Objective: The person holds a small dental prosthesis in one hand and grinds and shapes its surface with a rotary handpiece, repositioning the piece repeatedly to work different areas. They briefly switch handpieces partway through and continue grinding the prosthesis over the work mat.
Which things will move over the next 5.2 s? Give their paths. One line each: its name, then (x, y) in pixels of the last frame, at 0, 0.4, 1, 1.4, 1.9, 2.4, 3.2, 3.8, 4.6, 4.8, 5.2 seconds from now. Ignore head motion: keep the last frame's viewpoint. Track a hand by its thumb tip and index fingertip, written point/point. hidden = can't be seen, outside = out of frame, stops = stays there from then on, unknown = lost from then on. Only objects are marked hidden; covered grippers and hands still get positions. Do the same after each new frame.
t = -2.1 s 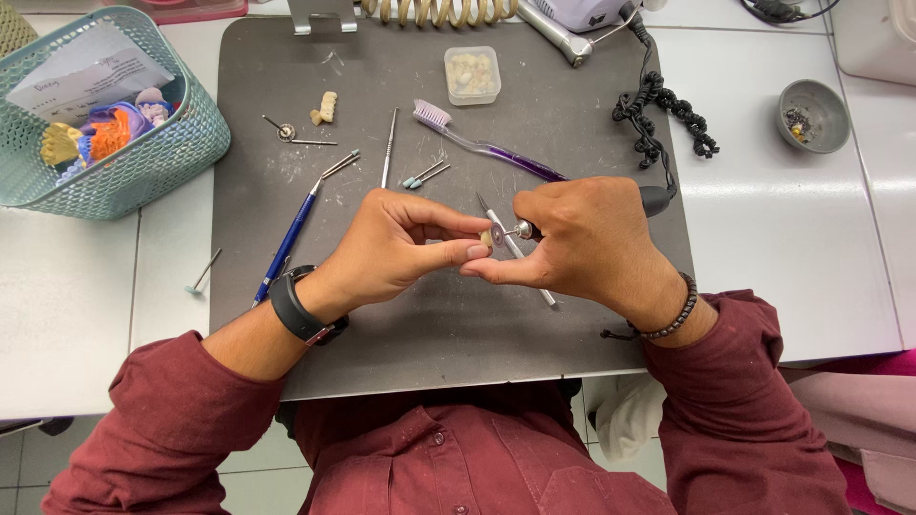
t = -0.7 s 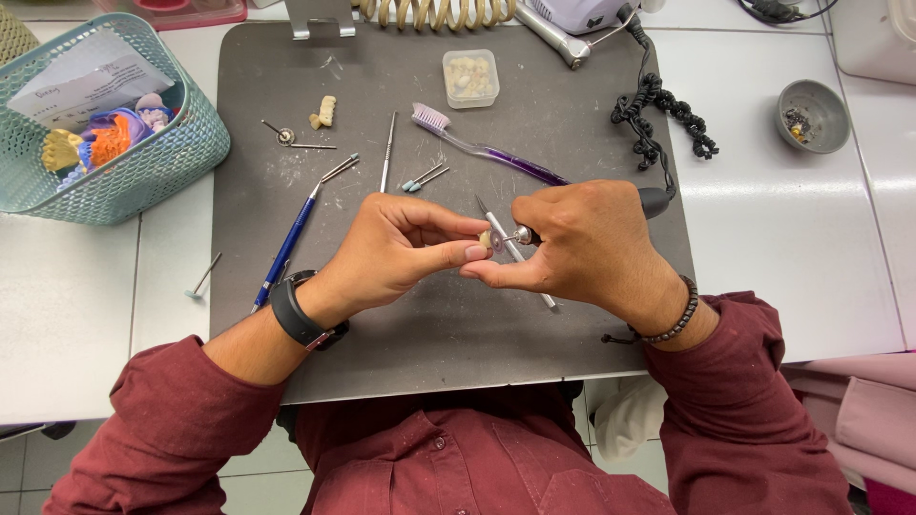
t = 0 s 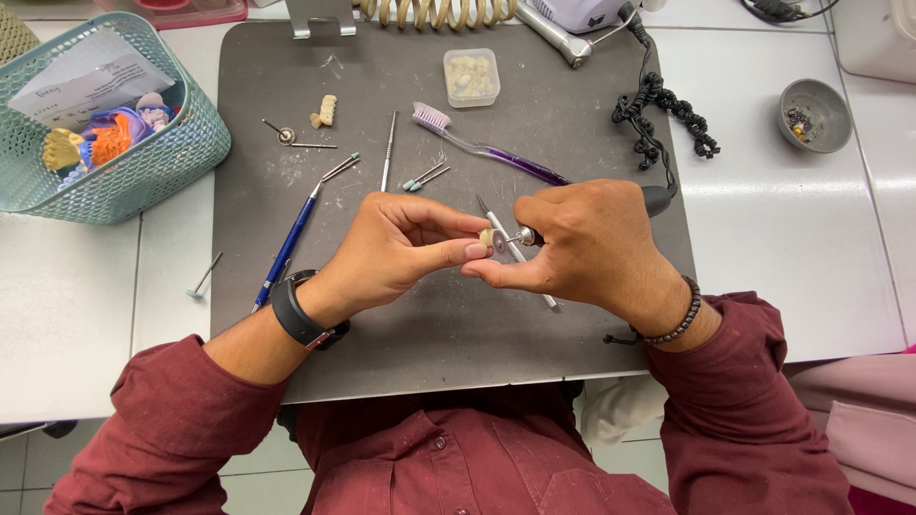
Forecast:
small ivory dental prosthesis: (487, 237) (488, 234) (488, 220) (485, 209) (485, 208) (489, 216) (492, 235) stops
black rotary handpiece with grinding disc: (575, 220) (575, 221) (568, 225) (549, 231) (556, 222) (579, 203) (580, 215) stops
left hand: (472, 248)/(484, 228) (472, 245)/(485, 225) (465, 228)/(481, 208) (465, 212)/(485, 194) (467, 219)/(477, 203) (470, 230)/(476, 212) (472, 246)/(486, 226) stops
right hand: (476, 266)/(558, 248) (478, 266)/(559, 249) (500, 234)/(508, 205) (480, 233)/(499, 213) (493, 226)/(494, 199) (478, 257)/(554, 219) (471, 269)/(563, 242) (470, 268)/(561, 245) (471, 267)/(566, 244) stops

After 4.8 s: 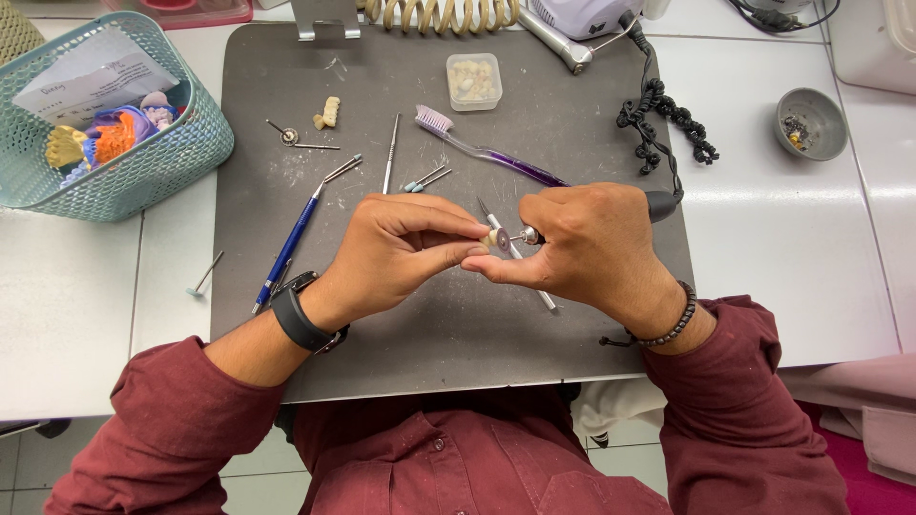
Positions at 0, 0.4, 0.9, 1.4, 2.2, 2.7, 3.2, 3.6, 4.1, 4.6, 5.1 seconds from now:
small ivory dental prosthesis: (492, 237) (492, 238) (492, 233) (492, 236) (491, 235) (493, 238) (491, 227) (495, 233) (494, 231) (489, 216) (474, 220)
black rotary handpiece with grinding disc: (581, 222) (582, 221) (583, 220) (582, 221) (581, 222) (582, 222) (582, 225) (584, 220) (582, 224) (568, 241) (561, 232)
left hand: (473, 248)/(484, 230) (473, 247)/(485, 228) (471, 244)/(482, 226) (471, 248)/(483, 228) (473, 247)/(483, 229) (473, 249)/(485, 232) (470, 242)/(481, 223) (472, 245)/(490, 225) (473, 244)/(486, 223) (468, 227)/(478, 205) (474, 239)/(476, 204)
right hand: (470, 270)/(563, 249) (471, 271)/(568, 248) (470, 267)/(565, 248) (471, 270)/(569, 249) (471, 271)/(565, 244) (472, 272)/(567, 247) (471, 267)/(559, 249) (475, 263)/(566, 243) (473, 266)/(560, 251) (493, 235)/(512, 214) (491, 227)/(497, 205)

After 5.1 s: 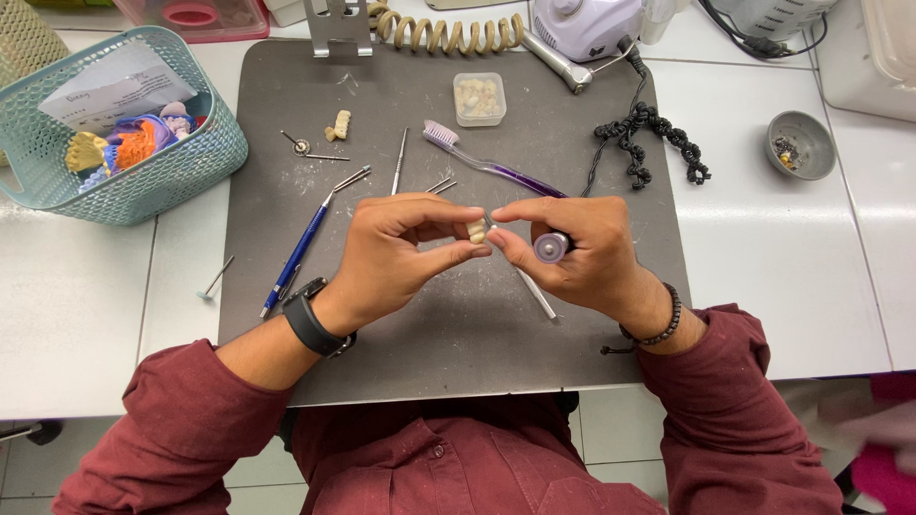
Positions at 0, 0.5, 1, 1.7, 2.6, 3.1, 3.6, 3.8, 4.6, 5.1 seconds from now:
small ivory dental prosthesis: (477, 230) (480, 224) (474, 222) (482, 245) stops
black rotary handpiece with grinding disc: (561, 243) (549, 245) (548, 198) (572, 229) stops
left hand: (476, 249)/(479, 215) (472, 237)/(477, 213) (467, 236)/(472, 212) (475, 256)/(483, 234) (475, 258)/(481, 232) (475, 257)/(481, 234) stops
right hand: (493, 237)/(499, 216) (495, 238)/(491, 213) (511, 209)/(519, 185) (475, 276)/(558, 253) stops

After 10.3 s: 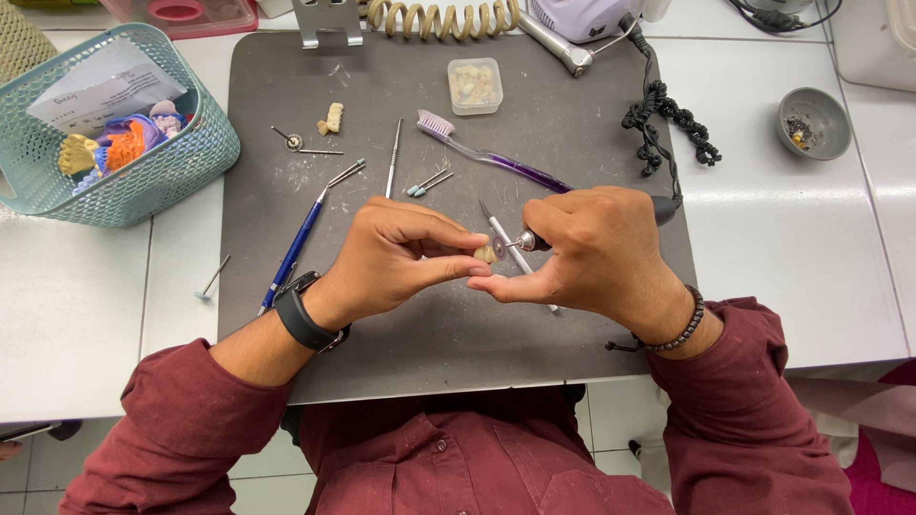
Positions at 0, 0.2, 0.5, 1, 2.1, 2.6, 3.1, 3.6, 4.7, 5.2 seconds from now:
small ivory dental prosthesis: (485, 253) (484, 253) (484, 253) (484, 251) (483, 245) (482, 254) (475, 233) (475, 237) (482, 242) (482, 243)
black rotary handpiece with grinding disc: (578, 227) (580, 229) (580, 230) (580, 230) (580, 231) (579, 230) (580, 231) (567, 248) (578, 222) (577, 222)
left hand: (475, 265)/(480, 244) (475, 264)/(481, 243) (475, 264)/(481, 242) (475, 264)/(479, 241) (468, 258)/(473, 238) (475, 265)/(478, 245) (462, 245)/(467, 221) (459, 248)/(469, 230) (475, 258)/(486, 237) (476, 257)/(483, 236)
right hand: (474, 283)/(566, 252) (477, 280)/(564, 252) (478, 279)/(562, 253) (479, 281)/(564, 253) (475, 277)/(566, 258) (472, 283)/(564, 258) (481, 272)/(553, 248) (494, 246)/(516, 234) (473, 272)/(560, 248) (476, 271)/(563, 248)

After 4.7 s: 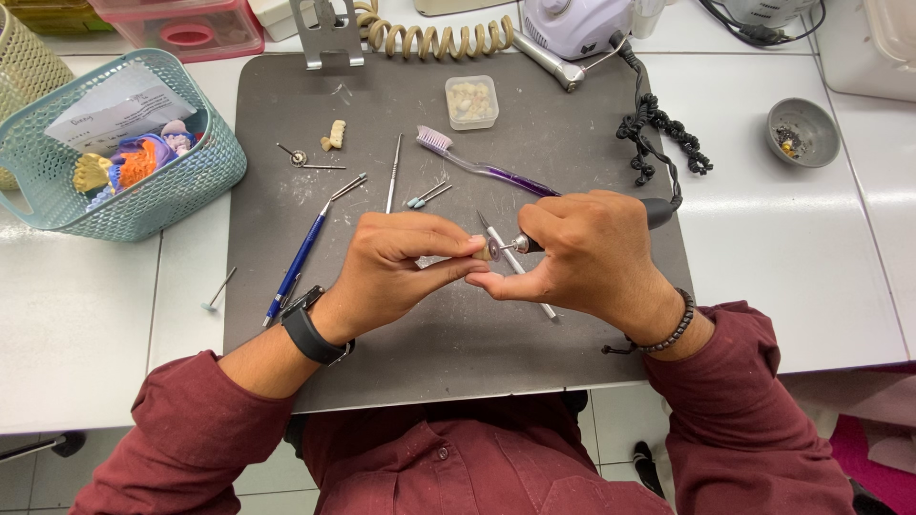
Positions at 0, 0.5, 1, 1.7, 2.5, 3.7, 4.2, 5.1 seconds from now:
small ivory dental prosthesis: (481, 252) (481, 253) (481, 253) (479, 243) (479, 254) (482, 231) (486, 233) (488, 245)
black rotary handpiece with grinding disc: (574, 230) (573, 231) (574, 232) (570, 232) (570, 236) (540, 244) (552, 239) (574, 226)
left hand: (475, 267)/(484, 246) (476, 266)/(481, 246) (477, 268)/(483, 247) (468, 257)/(474, 234) (468, 265)/(476, 246) (466, 235)/(477, 188) (467, 242)/(479, 221) (473, 253)/(485, 235)
right hand: (473, 281)/(558, 256) (476, 280)/(560, 256) (475, 281)/(557, 258) (477, 277)/(554, 250) (477, 282)/(552, 261) (488, 251)/(489, 219) (491, 250)/(494, 220) (472, 269)/(560, 247)

